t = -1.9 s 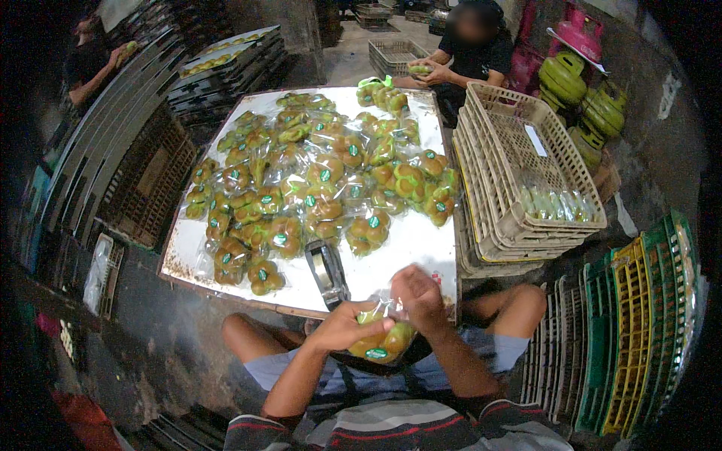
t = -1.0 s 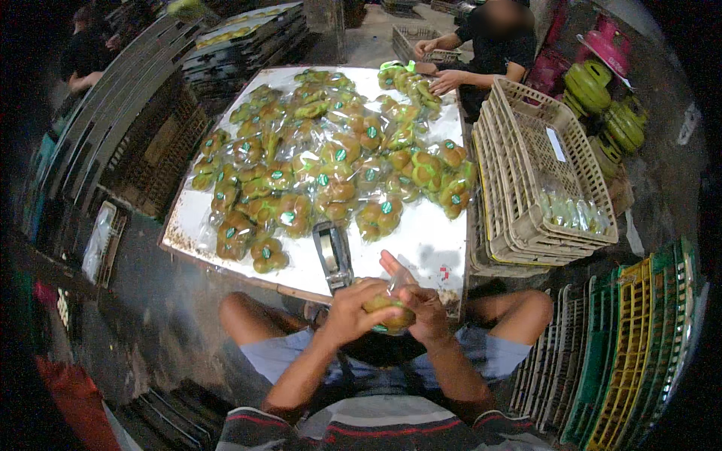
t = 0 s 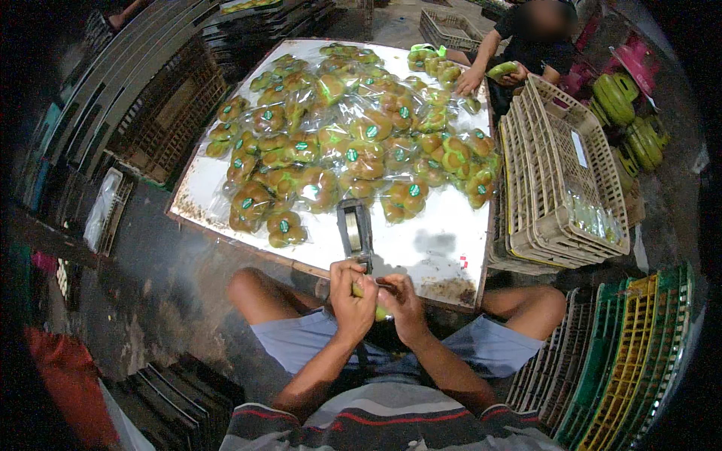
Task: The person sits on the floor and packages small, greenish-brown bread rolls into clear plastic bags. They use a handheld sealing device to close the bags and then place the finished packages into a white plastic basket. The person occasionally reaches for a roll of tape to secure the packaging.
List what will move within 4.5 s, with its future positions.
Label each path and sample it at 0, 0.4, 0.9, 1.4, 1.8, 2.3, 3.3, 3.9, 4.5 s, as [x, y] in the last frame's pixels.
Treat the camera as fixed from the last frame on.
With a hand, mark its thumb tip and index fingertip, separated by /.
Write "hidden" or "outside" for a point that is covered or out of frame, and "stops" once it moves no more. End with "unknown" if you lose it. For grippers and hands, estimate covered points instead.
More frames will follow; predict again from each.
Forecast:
bagged green-brown flower-shaped bread roll: [372, 300] [346, 276] [342, 261] [366, 279] [369, 227] stops
bagged green-brown flower-shaped bread roll: [405, 197] [405, 197] [405, 197] [405, 197] [405, 192] [411, 249] [401, 277] [400, 297] [364, 279]
left hand: [367, 277]/[361, 278] [332, 269]/[341, 262] [350, 274]/[342, 252] [341, 256]/[360, 263] [427, 212]/[407, 189] [404, 233]/[377, 216] [402, 265]/[390, 235] [394, 260]/[393, 267] [353, 276]/[362, 269]
right hand: [380, 292]/[382, 283] [358, 253]/[366, 254] [379, 274]/[389, 277] [369, 279]/[378, 254] [373, 252]/[383, 236] [421, 235]/[415, 226] [411, 263]/[395, 259] [403, 277]/[407, 271] [364, 282]/[372, 267]

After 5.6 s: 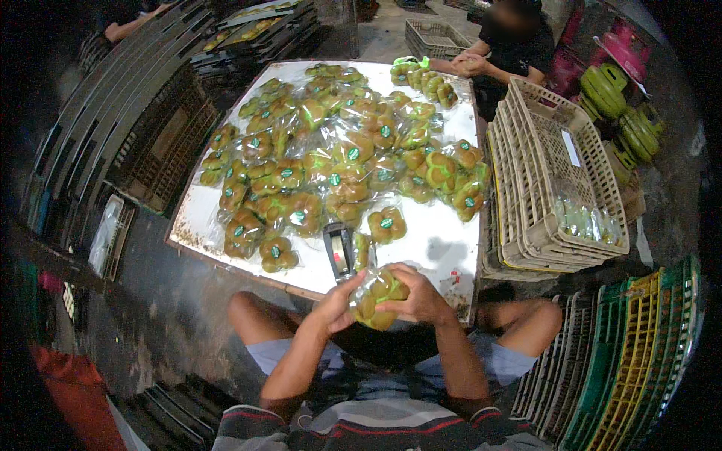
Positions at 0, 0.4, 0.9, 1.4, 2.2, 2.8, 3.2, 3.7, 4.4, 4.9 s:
bagged green-brown flower-shaped bread roll: [379, 299] [430, 272] hidden hidden [375, 249] stops
bagged green-brown flower-shaped bread roll: [387, 224] [392, 220] [388, 270] [375, 278] [385, 313] [394, 310] [387, 310] [356, 316] [315, 296] [363, 306]
left hand: [361, 271]/[378, 275] [391, 230]/[383, 206] [383, 266]/[364, 239] [381, 289]/[377, 271] [365, 283]/[377, 286] [395, 302]/[391, 285] [379, 294]/[376, 296] [352, 295]/[345, 296] [308, 290]/[313, 283] [362, 303]/[363, 285]
right hand: [378, 308]/[385, 278] [420, 269]/[435, 249] [396, 258]/[388, 248] [378, 305]/[412, 260] [402, 281]/[408, 280] [410, 288]/[394, 278] [391, 292]/[397, 285] [361, 312]/[365, 311] [348, 292]/[354, 294] [366, 302]/[379, 291]

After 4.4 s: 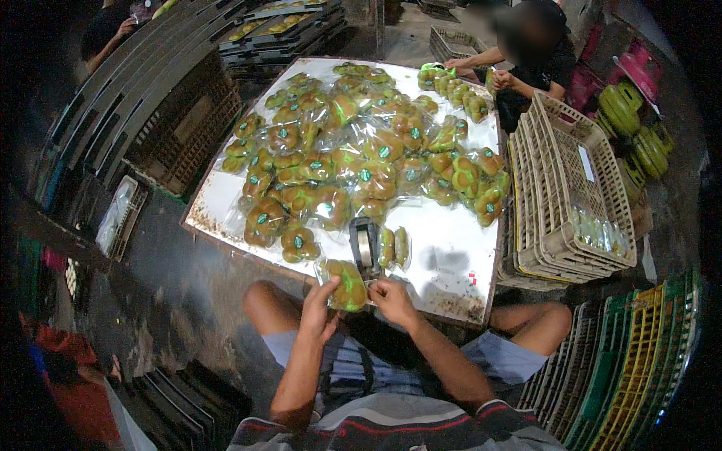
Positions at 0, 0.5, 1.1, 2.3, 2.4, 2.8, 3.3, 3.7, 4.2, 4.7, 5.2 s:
bagged green-brown flower-shaped bread roll: [344, 285] [390, 299] [406, 247] [416, 244] stops
bagged green-brown flower-shaped bread roll: [370, 206] [370, 206] [368, 190] [398, 302] [398, 302] [396, 312] [410, 303] [404, 293] [392, 313] [389, 322] [367, 296]
left hand: [337, 278]/[341, 272] [390, 295]/[390, 278] [372, 195]/[372, 164] [384, 264]/[401, 271] [377, 260]/[399, 267] [376, 251]/[390, 254] [380, 255]/[396, 251] [398, 266]/[403, 258] [402, 292]/[394, 290] [385, 291]/[383, 296] [363, 290]/[357, 278]
right hand: [371, 286]/[376, 288] [393, 295]/[405, 285] [396, 267]/[414, 246] [429, 264]/[425, 277] [429, 264]/[423, 279] [426, 272]/[420, 285] [434, 265]/[427, 274] [409, 283]/[418, 260] [426, 274]/[419, 259] [397, 289]/[404, 291] [369, 300]/[379, 286]

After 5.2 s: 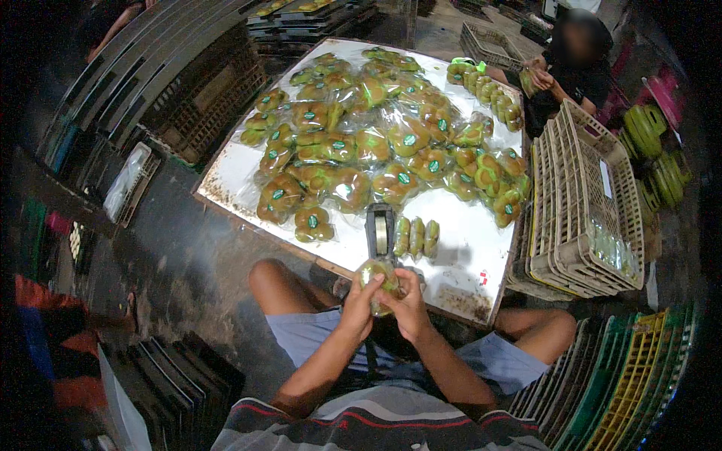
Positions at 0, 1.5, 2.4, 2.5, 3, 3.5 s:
bagged green-brown flower-shaped bread roll: [378, 284] [446, 238] [454, 236] stops
bagged green-brown flower-shaped bread roll: [395, 183] [394, 181] [409, 285] [410, 306] [404, 308] [415, 298]
left hand: [375, 277]/[369, 265] [406, 192]/[387, 173] [415, 284]/[416, 270] [413, 296]/[419, 281] [416, 315]/[417, 293] [408, 272]/[412, 268]
right hand: [379, 288]/[391, 274] [436, 247]/[455, 233] [428, 277]/[442, 240] [421, 276]/[432, 257] [423, 286]/[432, 283] [439, 270]/[440, 265]

